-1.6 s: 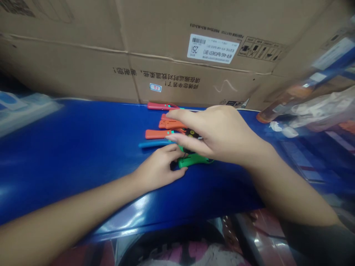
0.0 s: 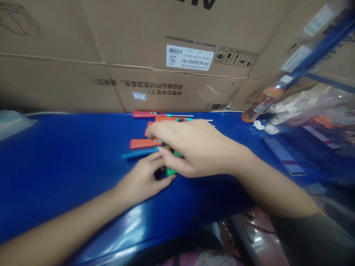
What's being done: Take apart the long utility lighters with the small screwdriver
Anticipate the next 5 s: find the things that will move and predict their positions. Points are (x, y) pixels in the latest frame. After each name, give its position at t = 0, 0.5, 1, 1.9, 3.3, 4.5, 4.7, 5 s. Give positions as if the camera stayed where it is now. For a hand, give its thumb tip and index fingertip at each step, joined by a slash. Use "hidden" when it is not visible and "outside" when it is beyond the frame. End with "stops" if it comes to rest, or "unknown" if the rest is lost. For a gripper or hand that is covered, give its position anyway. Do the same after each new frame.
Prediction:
black and yellow screwdriver: (167, 148) (173, 145) (173, 142) (175, 148) (177, 146) (174, 148) (171, 141) (204, 133)
green utility lighter: (172, 171) (177, 169) (177, 168) (173, 170) (178, 167) (181, 167) (183, 165) (191, 162)
green utility lighter: (177, 154) (183, 152) (189, 149) (188, 152) (192, 151) (191, 151) (187, 150) (186, 152)
right hand: (162, 149)/(156, 141) (159, 148)/(170, 144) (164, 148)/(162, 137) (165, 151)/(167, 140) (172, 149)/(169, 143) (173, 147)/(157, 129) (167, 147)/(164, 135) (195, 118)/(201, 123)

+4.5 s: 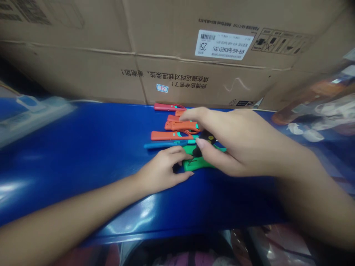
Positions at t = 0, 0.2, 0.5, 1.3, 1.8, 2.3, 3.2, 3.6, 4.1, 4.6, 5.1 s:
black and yellow screwdriver: (202, 143) (199, 136) (239, 130) hidden hidden hidden hidden hidden hidden hidden hidden
green utility lighter: (201, 164) (204, 163) (213, 161) (204, 162) (208, 163) stops
green utility lighter: (214, 149) (209, 147) (207, 150) (200, 149) (198, 150) stops
left hand: (192, 173)/(194, 163) (192, 173)/(194, 162) (189, 167)/(189, 166) (189, 162)/(189, 162) (188, 162)/(186, 163) (187, 164)/(187, 165) (185, 162)/(185, 164) (189, 165)/(188, 163) (188, 160)/(182, 162) stops
right hand: (202, 142)/(184, 122) (196, 142)/(191, 129) (230, 112)/(234, 119) (205, 161)/(210, 162) (206, 168)/(212, 162) stops

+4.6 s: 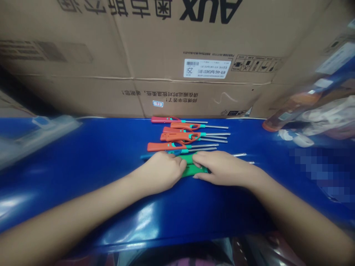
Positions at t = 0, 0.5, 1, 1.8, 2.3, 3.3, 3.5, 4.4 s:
green utility lighter: (200, 170) (200, 170) (197, 171) (195, 170) (196, 171) (198, 173) (199, 174) (207, 173)
green utility lighter: (189, 159) (189, 159) (187, 160) (185, 160) (187, 160) (189, 161) (190, 161) (202, 162)
blue utility lighter: (176, 152) (176, 152) (176, 152) (176, 152) (178, 152) (193, 154) stops
orange utility lighter: (172, 146) (172, 146) (172, 146) (172, 146) (177, 141) (186, 137) (187, 138) (193, 144)
orange utility lighter: (186, 137) (186, 137) (186, 137) (186, 137) (190, 137) (206, 134) stops
orange utility lighter: (164, 137) (164, 137) (164, 137) (164, 137) (174, 135) (186, 130) (187, 130) (187, 136)
red-orange utility lighter: (174, 130) (174, 130) (174, 130) (174, 130) (175, 131) hidden hidden (191, 129)
orange utility lighter: (190, 126) (190, 126) (190, 126) (190, 126) (190, 126) (193, 122) (195, 122) (201, 122)
red utility lighter: (172, 120) (172, 120) (172, 120) (172, 120) (172, 120) (178, 120) (182, 120) (187, 121)
left hand: (180, 169)/(177, 172) (181, 168)/(176, 171) (141, 137)/(138, 141) (143, 136)/(142, 137) (167, 160)/(176, 145) (178, 127)/(172, 119) (186, 131)/(180, 119) (186, 187)/(188, 170)
right hand: (198, 176)/(201, 171) (197, 175)/(201, 170) (196, 177)/(202, 171) (195, 177)/(202, 171) (196, 177)/(201, 173) (198, 180)/(203, 174) (198, 180)/(203, 173) (210, 150)/(201, 136)

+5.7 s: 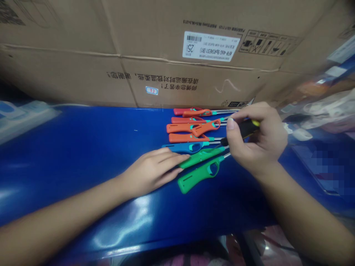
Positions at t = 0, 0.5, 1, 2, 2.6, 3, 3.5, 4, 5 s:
black and yellow screwdriver: (230, 137) (220, 138) (203, 146) (182, 139) (182, 143) (190, 137) stops
green utility lighter: (201, 157) (202, 158) (199, 159) (186, 163) (187, 162) (194, 161) (188, 163) (187, 163) (190, 161)
left hand: (179, 171)/(191, 158) (186, 183)/(188, 157) (185, 178)/(188, 160) (176, 204)/(188, 169) (176, 207)/(188, 170) (176, 206)/(187, 169) (177, 205)/(188, 168) (177, 205)/(188, 167) (177, 201)/(188, 168)
right hand: (230, 123)/(232, 122) (219, 124)/(222, 120) (203, 140)/(206, 127) (163, 139)/(179, 138) (179, 145)/(171, 133) (178, 139)/(179, 134) (177, 140)/(182, 132) unknown

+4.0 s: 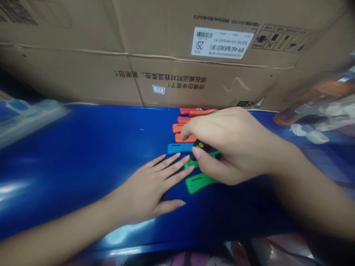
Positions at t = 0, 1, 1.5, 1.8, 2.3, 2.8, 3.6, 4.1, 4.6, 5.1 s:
green utility lighter: (194, 164) (197, 162) (202, 161) (202, 161) (202, 161) (194, 163) (195, 162) (198, 161) (202, 161) (196, 162)
left hand: (184, 208)/(195, 169) (184, 204)/(195, 170) (183, 203)/(196, 169) stops

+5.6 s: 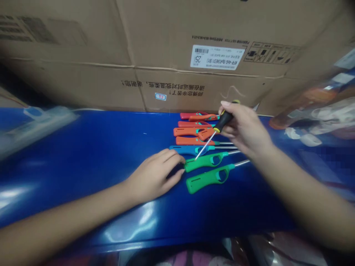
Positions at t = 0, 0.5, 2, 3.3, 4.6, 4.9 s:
black and yellow screwdriver: (217, 129) (210, 152) stops
left hand: (183, 172)/(185, 167) (189, 165)/(187, 165) (187, 163)/(185, 162) (193, 164)/(185, 165) (148, 128)/(146, 133) (146, 127)/(145, 133)
right hand: (219, 105)/(225, 116) (207, 128)/(208, 138) stops

